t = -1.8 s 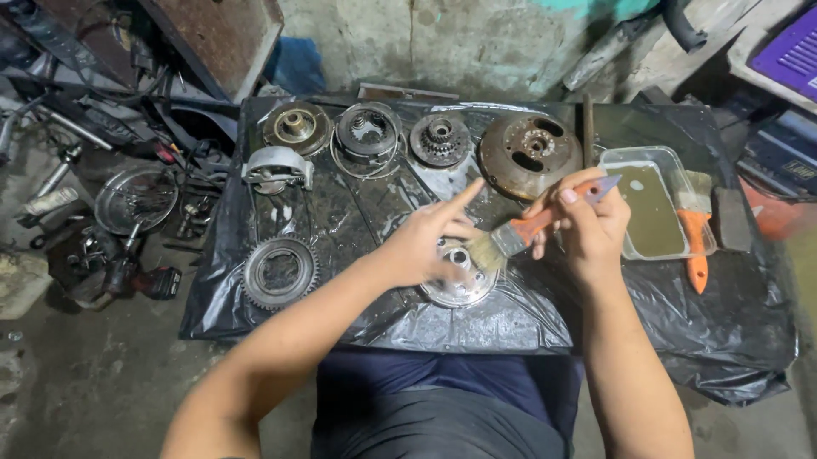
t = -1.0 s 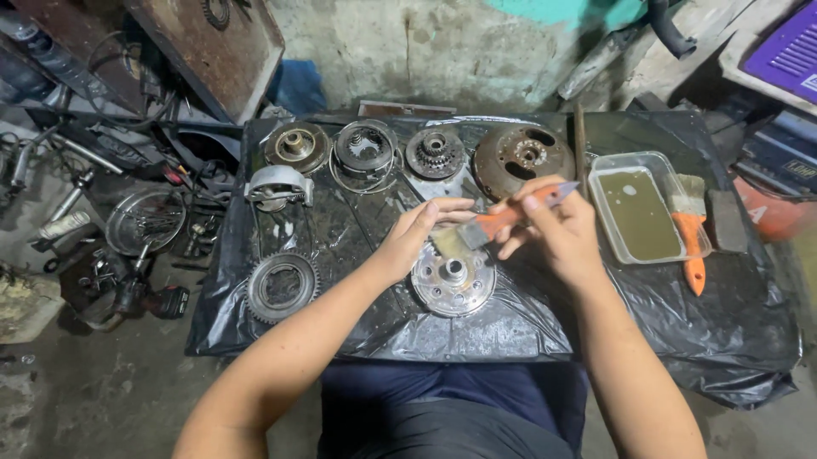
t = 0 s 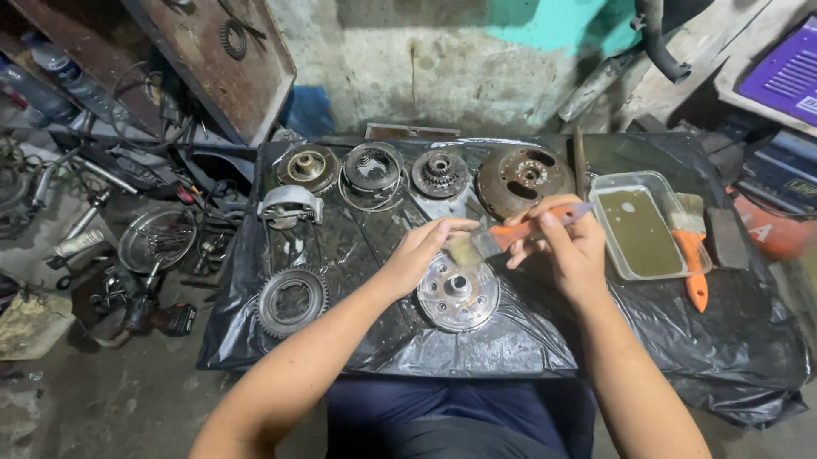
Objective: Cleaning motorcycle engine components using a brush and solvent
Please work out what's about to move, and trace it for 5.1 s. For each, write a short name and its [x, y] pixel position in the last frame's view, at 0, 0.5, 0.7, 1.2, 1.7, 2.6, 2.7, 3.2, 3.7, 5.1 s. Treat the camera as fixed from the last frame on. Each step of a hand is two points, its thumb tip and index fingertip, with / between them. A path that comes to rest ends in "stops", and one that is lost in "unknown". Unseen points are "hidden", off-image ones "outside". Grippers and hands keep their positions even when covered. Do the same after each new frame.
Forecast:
orange-handled paintbrush with purple tip: [513, 233] [511, 230] [513, 233] [511, 232] [520, 224] [508, 233] [507, 233] [516, 224] [513, 231] [533, 218]
left hand: [449, 218]/[477, 219] [449, 222]/[477, 223] [449, 222]/[475, 220] [464, 234]/[480, 224] [460, 233]/[474, 221] [450, 222]/[473, 218] [451, 222]/[474, 219] [456, 228]/[472, 217] [453, 228]/[468, 213] [448, 221]/[467, 214]
right hand: [541, 215]/[530, 217] [535, 213]/[527, 214] [545, 210]/[533, 211] [534, 212]/[522, 214] [536, 207]/[526, 215] [515, 222]/[506, 226] [511, 222]/[504, 225] [526, 214]/[515, 216] [515, 222]/[510, 231] [532, 213]/[532, 222]

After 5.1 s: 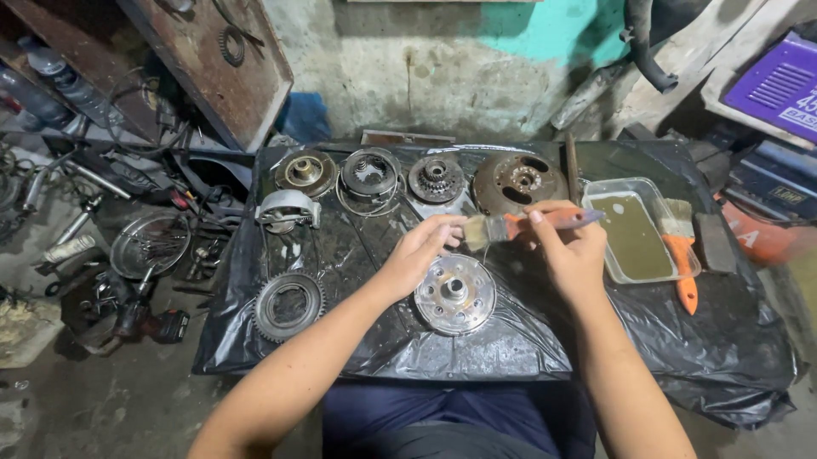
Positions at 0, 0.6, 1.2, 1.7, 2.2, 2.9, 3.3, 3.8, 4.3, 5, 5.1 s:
orange-handled paintbrush with purple tip: [529, 224] [515, 229] [514, 242] [533, 226] [528, 249] stops
flat rusty metal file: [573, 182] [573, 182] [573, 182] [573, 182] [571, 187] [572, 185] [568, 197] [478, 254] [483, 263] [469, 263] [484, 265]
left hand: [446, 226]/[464, 221] [452, 236]/[460, 220] [456, 237]/[464, 218] [459, 241]/[462, 219] [459, 246]/[464, 224] [452, 236]/[465, 225] [440, 228]/[457, 215] [440, 227]/[445, 220] [474, 282]/[461, 262] [485, 295]/[465, 282] [485, 296]/[467, 280]
right hand: [528, 220]/[528, 228] [521, 229]/[519, 217] [532, 217]/[518, 231] [540, 229]/[580, 225] [566, 222]/[611, 246] [584, 217]/[582, 224] [586, 229]/[603, 233] [517, 286]/[514, 248] [500, 250]/[516, 269] [493, 259]/[504, 263] [510, 259]/[525, 268]

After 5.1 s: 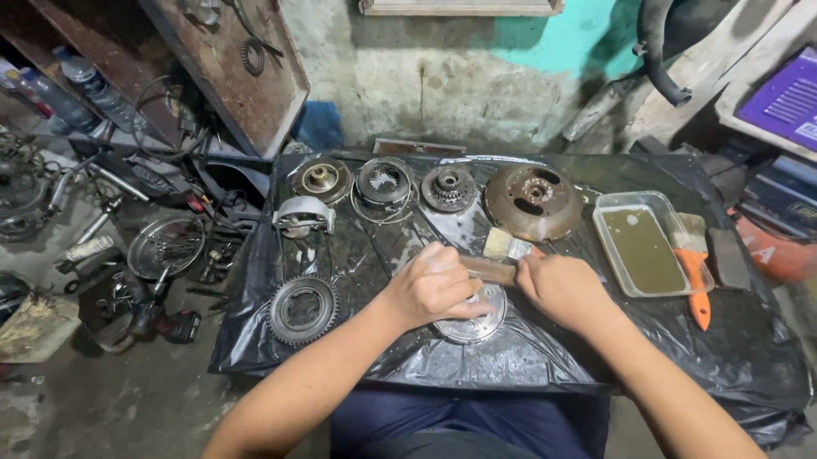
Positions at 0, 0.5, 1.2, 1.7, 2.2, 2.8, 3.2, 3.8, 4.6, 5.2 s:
flat rusty metal file: [494, 272] [481, 278] [497, 281] [504, 281] [467, 263] [478, 273] [479, 269] [480, 268] [486, 281] [505, 293]
right hand: [520, 266]/[534, 275] [499, 288]/[479, 262] [512, 303]/[499, 270] [507, 293]/[495, 273] [484, 283]/[470, 263] [495, 294]/[482, 272] [500, 289]/[487, 267] [498, 286]/[485, 264] [499, 309]/[485, 270] [522, 317]/[505, 277]

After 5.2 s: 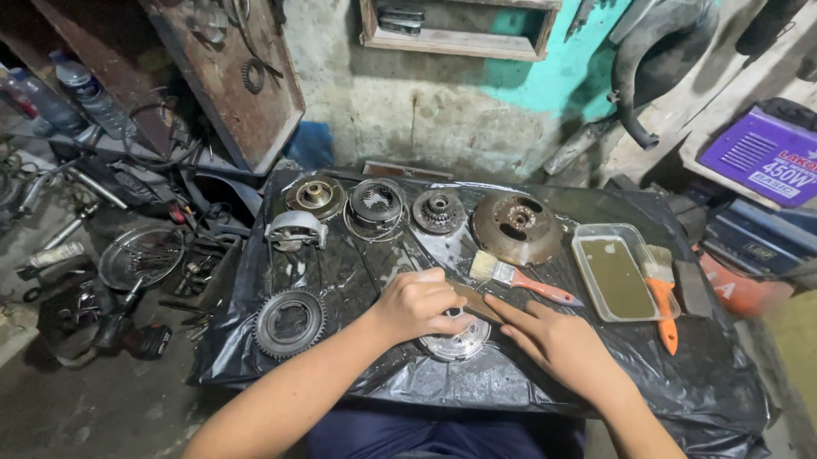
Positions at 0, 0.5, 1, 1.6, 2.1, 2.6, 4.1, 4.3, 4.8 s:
flat rusty metal file: [492, 311] [461, 287] [483, 303] [450, 283] [486, 306] [448, 284] [456, 287] [449, 284] [464, 294]
right hand: [506, 335]/[491, 297] [479, 314]/[467, 278] [496, 324]/[484, 304] [467, 306]/[455, 282] [502, 335]/[492, 296] [468, 306]/[457, 283] [484, 319]/[463, 293] [476, 315]/[458, 292] [500, 339]/[470, 301]

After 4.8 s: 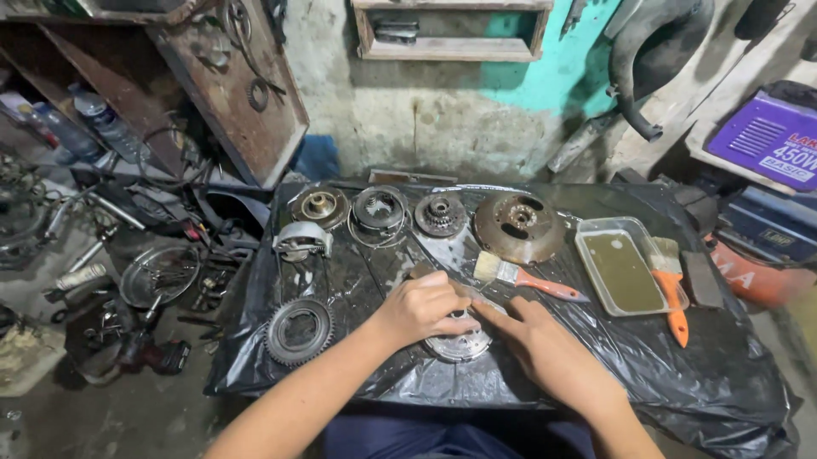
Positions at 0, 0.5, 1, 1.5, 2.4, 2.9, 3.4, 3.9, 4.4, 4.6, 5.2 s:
flat rusty metal file: [468, 295] [479, 298] [464, 291] [475, 297] [476, 298] [465, 287] [476, 293] [465, 284] [496, 308] [483, 295] [465, 281]
left hand: [479, 322]/[465, 305] [479, 321]/[465, 303] [479, 320]/[462, 305] [478, 321]/[461, 303] [477, 320]/[459, 304] [475, 314]/[450, 311] [474, 313]/[451, 310] [473, 316]/[456, 311] [476, 314]/[457, 313] [476, 315]/[455, 311] [472, 309]/[450, 312]
right hand: [506, 338]/[475, 302] [527, 346]/[486, 300] [518, 337]/[477, 293] [523, 344]/[485, 301] [517, 351]/[484, 303] [495, 327]/[475, 288] [504, 340]/[487, 300] [496, 332]/[476, 288] [521, 362]/[504, 313] [518, 351]/[494, 301] [508, 332]/[475, 285]

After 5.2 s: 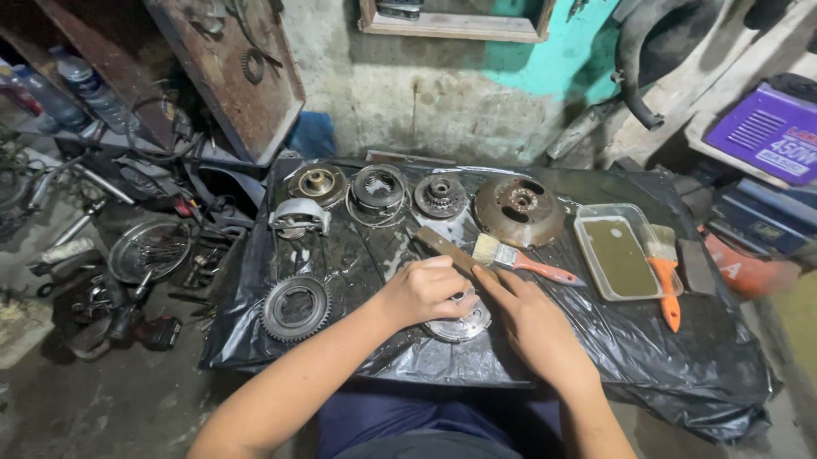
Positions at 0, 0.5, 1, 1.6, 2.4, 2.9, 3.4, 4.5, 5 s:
flat rusty metal file: [467, 264] [500, 293] [470, 265] [473, 270] [493, 288] [483, 276] [495, 286] [486, 275] [484, 272]
left hand: [476, 292]/[453, 294] [478, 294]/[459, 295] [477, 294]/[450, 296] [477, 292]/[449, 296] [478, 295]/[452, 295] [478, 293]/[453, 292] [471, 298]/[459, 291] [475, 306]/[453, 292] [476, 312]/[464, 297]
right hand: [509, 315]/[478, 269] [538, 354]/[504, 302] [519, 324]/[481, 275] [518, 329]/[485, 283] [535, 359]/[503, 301] [510, 337]/[491, 283] [518, 336]/[504, 292] [508, 329]/[493, 284] [516, 331]/[498, 282]

